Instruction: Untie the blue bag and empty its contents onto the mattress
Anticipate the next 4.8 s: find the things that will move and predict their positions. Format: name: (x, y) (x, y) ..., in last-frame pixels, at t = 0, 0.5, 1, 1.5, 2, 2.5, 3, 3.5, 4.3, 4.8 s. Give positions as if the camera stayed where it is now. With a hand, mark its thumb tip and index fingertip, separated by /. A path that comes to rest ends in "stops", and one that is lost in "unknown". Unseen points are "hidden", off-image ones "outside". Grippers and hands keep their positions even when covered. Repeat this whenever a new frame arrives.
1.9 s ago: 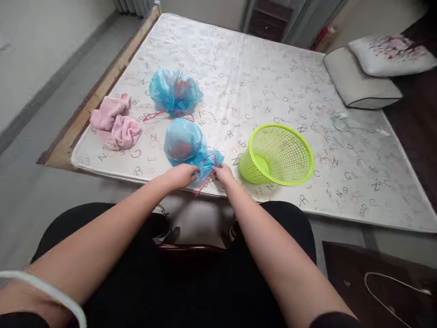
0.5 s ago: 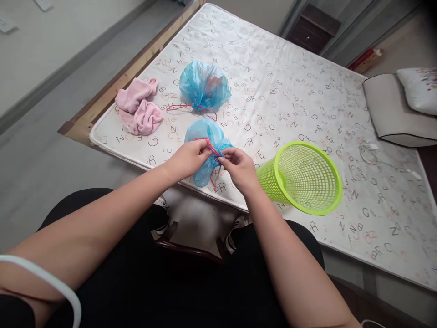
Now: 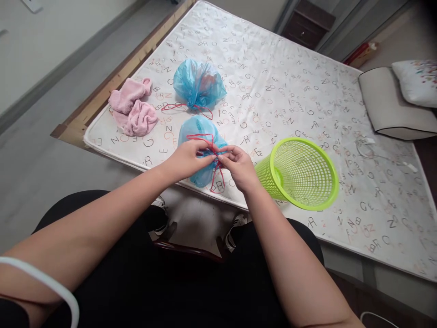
blue plastic bag with red drawstring: (199, 144) (197, 145) (199, 145) (189, 142) (185, 144) (185, 144) (185, 144) (184, 145) (181, 144) (186, 148)
left hand: (215, 157)/(218, 154) (215, 156)/(214, 157) (215, 157)/(212, 157) (212, 153)/(210, 154) (214, 153)/(208, 155) (215, 160)/(209, 160) (217, 159)/(213, 159) (216, 162)/(210, 165) (207, 157)/(200, 160) (203, 133)/(203, 140)
right hand: (217, 156)/(220, 152) (218, 156)/(219, 152) (216, 158)/(217, 153) (213, 161)/(216, 162) (218, 159)/(216, 153) (217, 157)/(219, 158) (221, 154)/(224, 154) (219, 160)/(217, 161) (220, 158)/(218, 160) (220, 156)/(219, 156)

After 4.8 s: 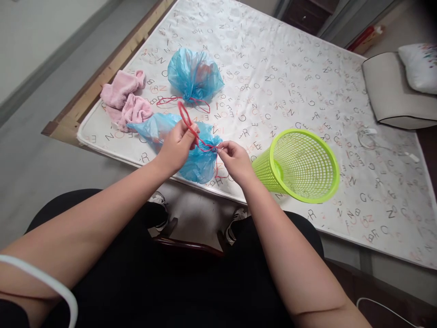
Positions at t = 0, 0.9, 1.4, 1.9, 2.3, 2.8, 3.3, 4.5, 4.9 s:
blue plastic bag with red drawstring: (182, 143) (182, 143) (173, 140) stops
left hand: (198, 126)/(199, 134) (203, 148)/(208, 151) (203, 156)/(207, 149) (203, 156)/(200, 154) (202, 159)/(197, 158) (206, 153)/(208, 152) (205, 152)/(205, 153) (194, 141)/(195, 135) (201, 131)/(200, 150)
right hand: (217, 150)/(216, 150) (225, 146)/(222, 145) (214, 152)/(209, 151) (210, 152)/(207, 153) (215, 155)/(214, 156) (213, 152)/(213, 152) (213, 153)/(210, 152) (206, 166)/(206, 164) (205, 161)/(211, 161)

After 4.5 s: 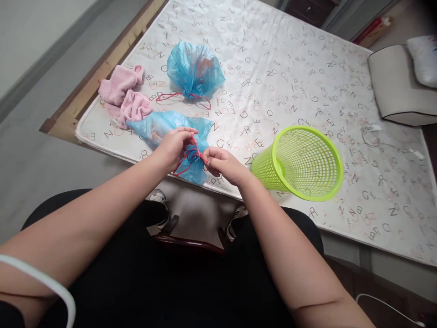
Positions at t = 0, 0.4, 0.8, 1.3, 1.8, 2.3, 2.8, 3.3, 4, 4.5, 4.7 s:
blue plastic bag with red drawstring: (173, 137) (173, 136) (184, 143) (183, 143) (182, 140) (174, 137) (170, 142) (169, 143) (161, 139) stops
blue plastic bag with red drawstring: (195, 69) (195, 69) (195, 69) (195, 69) (195, 69) (195, 69) (195, 69) (194, 78) (189, 102) (200, 104) (202, 108)
left hand: (195, 138)/(196, 132) (202, 127)/(200, 147) (176, 111)/(179, 110) (166, 101)/(156, 91) (187, 115)/(173, 82) (197, 176)/(202, 154) (197, 180)/(207, 169) (184, 176)/(197, 162) (201, 125)/(203, 117) (219, 127)/(218, 122) (214, 126)/(216, 127)
right hand: (207, 164)/(207, 161) (206, 159)/(212, 158) (227, 147)/(231, 146) (239, 146)/(244, 141) (248, 141)/(254, 128) (217, 149)/(215, 143) (198, 120)/(195, 116) (189, 112)/(190, 108) (208, 127)/(202, 127) (242, 118)/(241, 120) (248, 115)/(247, 117)

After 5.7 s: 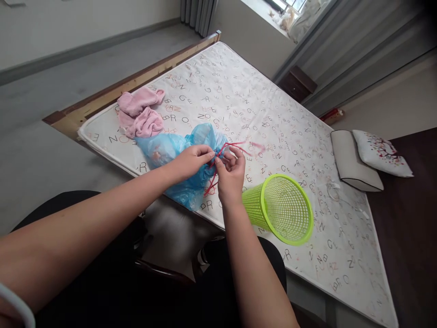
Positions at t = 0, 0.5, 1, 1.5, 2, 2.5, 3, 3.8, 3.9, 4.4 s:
blue plastic bag with red drawstring: (206, 139) (208, 141) (208, 145) (209, 144) (210, 149) (214, 157) (215, 149) stops
left hand: (216, 153)/(212, 161) (211, 158)/(213, 155) (204, 158)/(202, 160) (212, 157)/(210, 159) (212, 185)/(217, 188) (198, 121)/(206, 129) (216, 169)/(219, 158) (229, 167)/(224, 162) (230, 173)/(225, 166) (231, 183)/(226, 174)
right hand: (218, 158)/(228, 149) (217, 160)/(216, 157) (226, 159)/(226, 159) (222, 166)/(221, 165) (227, 173)/(225, 176) (232, 182)/(231, 182) (249, 166)/(254, 165) (241, 165)/(245, 160) (236, 167)/(242, 158) (233, 172)/(240, 155)

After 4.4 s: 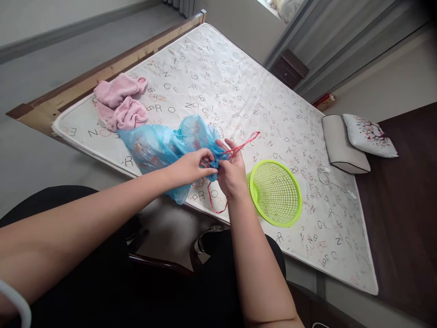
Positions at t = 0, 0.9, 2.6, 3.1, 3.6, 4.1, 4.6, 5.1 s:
blue plastic bag with red drawstring: (199, 139) (208, 145) hidden (223, 205) (138, 101) (179, 133) (204, 175) (220, 179)
white plastic packet with orange contents: hidden hidden hidden hidden (219, 191) (238, 153) (263, 164) (263, 164)
left hand: (217, 171)/(212, 162) (215, 158)/(209, 165) (244, 226)/(251, 209) (195, 144)/(191, 148) (59, 13)/(60, 12) (178, 105)/(179, 102) (212, 229)/(218, 220) (176, 173)/(176, 161)
right hand: (218, 159)/(225, 142) (219, 154)/(218, 154) unknown

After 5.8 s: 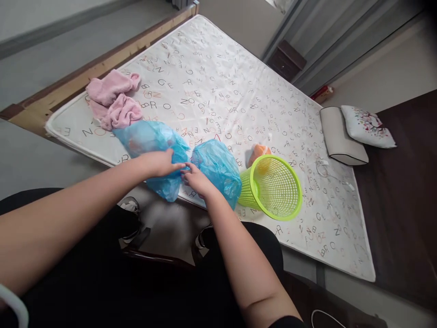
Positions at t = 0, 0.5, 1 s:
blue plastic bag with red drawstring: (154, 150) (154, 154) (178, 159)
left hand: (185, 166)/(172, 153) (171, 184)/(166, 179) (180, 135)/(183, 130)
right hand: (182, 176)/(182, 164) (197, 159)/(195, 156) (188, 154)/(191, 145)

